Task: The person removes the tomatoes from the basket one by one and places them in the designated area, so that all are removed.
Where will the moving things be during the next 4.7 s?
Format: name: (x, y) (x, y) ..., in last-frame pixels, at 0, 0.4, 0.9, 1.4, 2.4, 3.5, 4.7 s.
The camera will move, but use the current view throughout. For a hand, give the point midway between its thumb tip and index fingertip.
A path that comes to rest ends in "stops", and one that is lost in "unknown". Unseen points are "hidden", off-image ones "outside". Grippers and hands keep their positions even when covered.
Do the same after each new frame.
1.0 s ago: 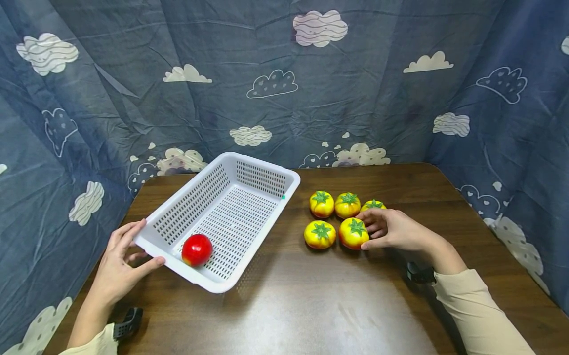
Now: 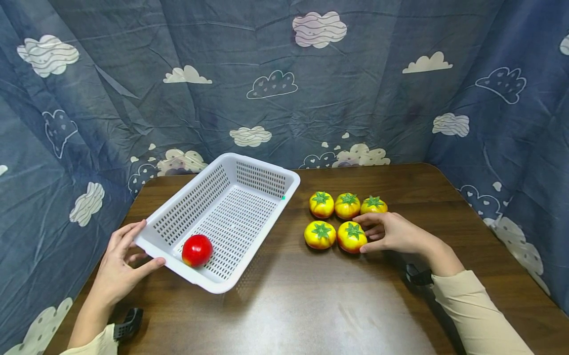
right hand: (363, 234) (364, 234) (366, 233) (366, 221) (308, 200) (225, 222) (200, 247)

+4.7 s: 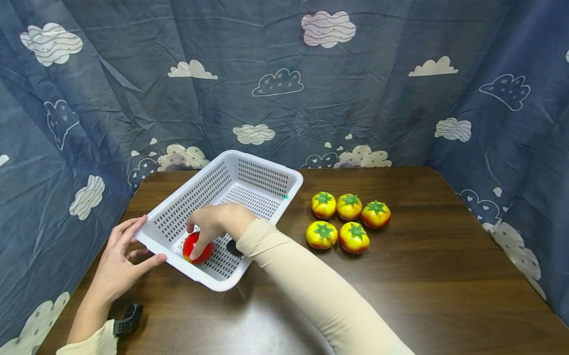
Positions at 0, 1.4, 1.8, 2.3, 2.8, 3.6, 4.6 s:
yellow-red tomato with green stem: (197, 248) (210, 231) (224, 218) (242, 204) (256, 196) (284, 193) (335, 198)
right hand: (201, 245) (216, 229) (232, 218) (251, 203) (262, 196) (294, 193) (345, 200)

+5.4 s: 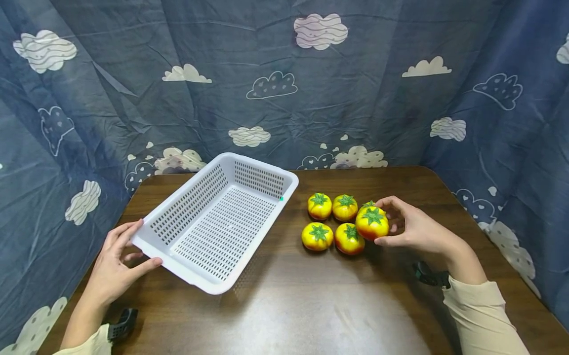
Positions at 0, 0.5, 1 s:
yellow-red tomato with green stem: (372, 224) (383, 238) (381, 244)
right hand: (381, 224) (393, 236) (389, 241)

